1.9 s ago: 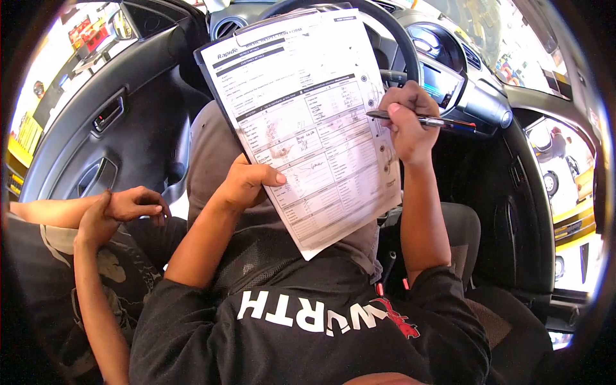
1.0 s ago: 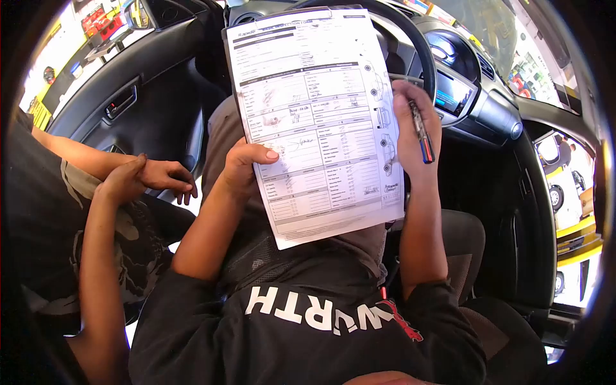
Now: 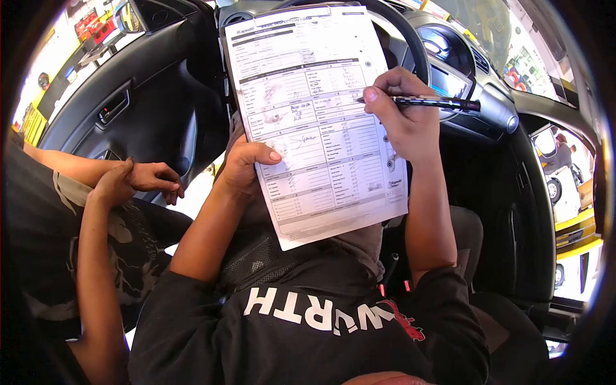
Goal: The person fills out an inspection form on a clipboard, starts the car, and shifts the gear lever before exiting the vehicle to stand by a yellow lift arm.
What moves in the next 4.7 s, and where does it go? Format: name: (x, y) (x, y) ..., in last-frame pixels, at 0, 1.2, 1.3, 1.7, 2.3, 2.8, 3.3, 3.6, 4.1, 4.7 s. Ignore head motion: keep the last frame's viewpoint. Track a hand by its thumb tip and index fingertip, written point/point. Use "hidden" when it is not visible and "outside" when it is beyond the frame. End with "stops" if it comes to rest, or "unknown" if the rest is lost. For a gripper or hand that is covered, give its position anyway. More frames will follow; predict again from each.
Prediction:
clipboard with inspection form: (318, 123) (310, 127) (311, 130) (307, 133) (298, 132) (299, 132) (239, 92) (244, 77) (261, 86) (262, 86)
black pen: (422, 101) (428, 175) (428, 180) (420, 174) (402, 176) (408, 182) (356, 117) (331, 85) (336, 103) (341, 104)
left hand: (272, 158)/(298, 120) (263, 157)/(290, 118) (263, 156)/(290, 118) (249, 145)/(279, 115) (246, 142)/(278, 124) (246, 138)/(281, 123) (189, 119)/(217, 93) (205, 102)/(229, 81) (219, 101)/(250, 84) (224, 102)/(251, 84)
right hand: (366, 93)/(371, 92) (400, 147)/(401, 125) (402, 150)/(404, 130) (388, 149)/(390, 130) (382, 149)/(380, 130) (386, 151)/(388, 130) (309, 148)/(316, 131) (277, 116)/(276, 115) (287, 116)/(303, 119) (295, 113)/(310, 119)

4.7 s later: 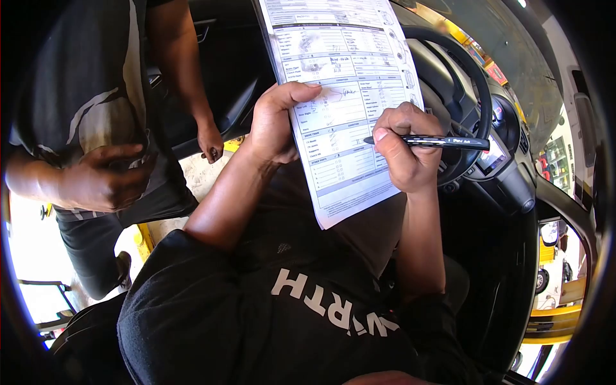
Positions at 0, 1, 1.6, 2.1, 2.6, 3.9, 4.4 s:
clipboard with inspection form: (354, 87) (353, 80) (313, 54) (318, 49) (319, 55) (328, 60) (323, 12)
black pen: (428, 141) (424, 126) (312, 228) (248, 202) (238, 208) (128, 189) (128, 189)
left hand: (312, 83)/(339, 78) (311, 80)/(336, 76) (264, 80)/(295, 58) (265, 88)/(301, 57) (260, 83)/(297, 58) (258, 81)/(296, 44) (229, 51)/(269, 30)
right hand: (378, 129)/(389, 141) (378, 124)/(385, 129) (284, 236)/(277, 228) (286, 243)/(293, 228) (280, 239)/(283, 221) (454, 70)/(424, 53) (462, 163)/(447, 155)

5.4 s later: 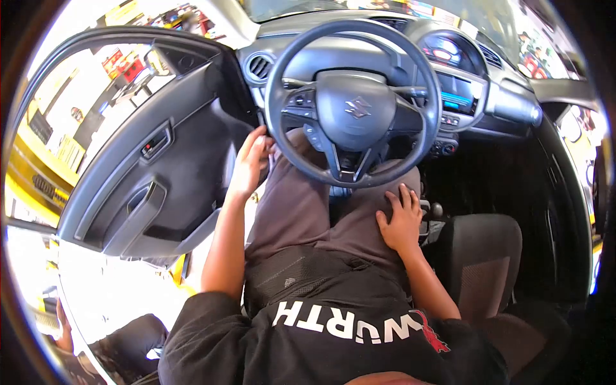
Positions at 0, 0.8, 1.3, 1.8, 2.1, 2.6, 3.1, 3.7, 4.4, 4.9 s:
left hand: (262, 140)/(267, 131) (283, 132)/(280, 122) (287, 141)/(264, 121) (282, 148)/(262, 124) (291, 140)/(271, 113) (297, 146)/(261, 116) (292, 148)/(257, 117) (289, 148)/(254, 115) (298, 158)/(294, 122) (416, 271)/(443, 268)

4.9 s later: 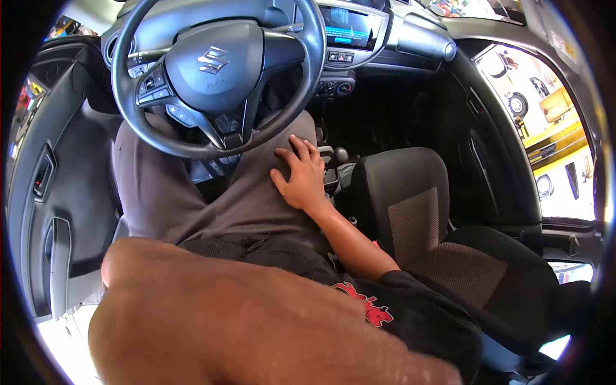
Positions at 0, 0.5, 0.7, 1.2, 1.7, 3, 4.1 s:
left hand: (301, 297)/(346, 284) (274, 346)/(291, 349) (167, 342)/(173, 348) (145, 164)/(132, 140) (150, 161)/(136, 138) (157, 161)/(140, 139) unknown
right hand: (277, 172)/(281, 151) (276, 172)/(280, 151) (277, 173)/(281, 152) (291, 150)/(296, 139) (277, 92)/(279, 80) (255, 75)/(251, 60) (252, 73)/(251, 60)

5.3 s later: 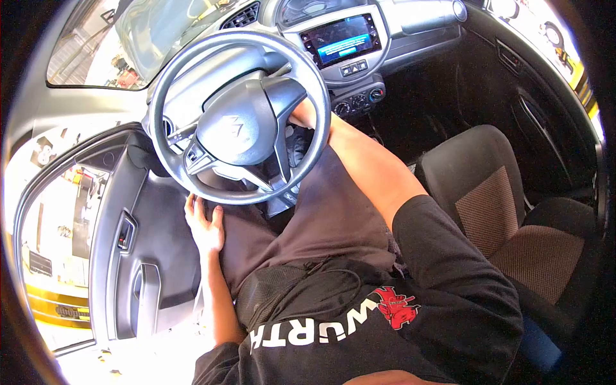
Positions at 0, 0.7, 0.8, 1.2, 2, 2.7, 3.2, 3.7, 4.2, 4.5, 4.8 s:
left hand: (218, 209)/(199, 195) (217, 207)/(192, 189) (213, 202)/(191, 184) (206, 194)/(188, 184) (197, 196)/(183, 187) (198, 194)/(187, 185) (195, 197)/(183, 189) (198, 198)/(184, 188) (179, 192)/(182, 190) (173, 245)/(171, 246) (193, 284)/(197, 281)
right hand: (277, 111)/(275, 99) (317, 151)/(333, 134) (317, 151)/(331, 136) (321, 151)/(331, 139) (323, 150)/(329, 138) (375, 157)/(376, 157) (378, 153)/(379, 156) (378, 153)/(379, 155) (168, 70)/(165, 58) (137, 118)/(147, 103) (151, 98)/(166, 85)

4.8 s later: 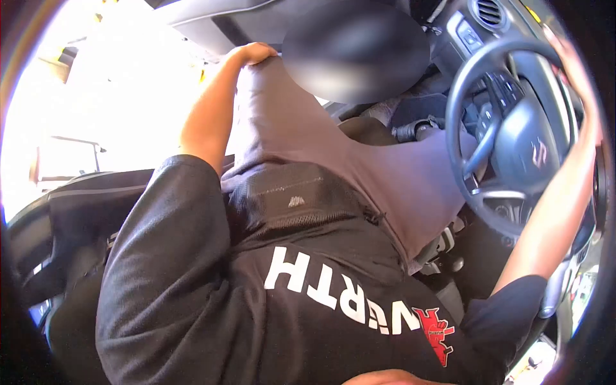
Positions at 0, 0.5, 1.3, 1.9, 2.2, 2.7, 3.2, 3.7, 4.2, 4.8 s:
left hand: (275, 52)/(278, 55) (299, 83)/(293, 84) (192, 118)/(199, 125) (112, 135)/(120, 141) (97, 143)/(106, 146) (109, 157)/(118, 159) (137, 133)/(147, 138) (132, 162)/(141, 166) (89, 176)/(93, 182) (116, 118)/(120, 125)
right hand: (548, 35)/(553, 51) (555, 44)/(558, 58) (208, 19)/(216, 20) (111, 67)/(114, 67) (133, 70)/(138, 69) (62, 153)/(65, 153) (95, 127)/(99, 126) (69, 167)/(72, 169) (65, 136)/(67, 133) (74, 177)/(77, 176)

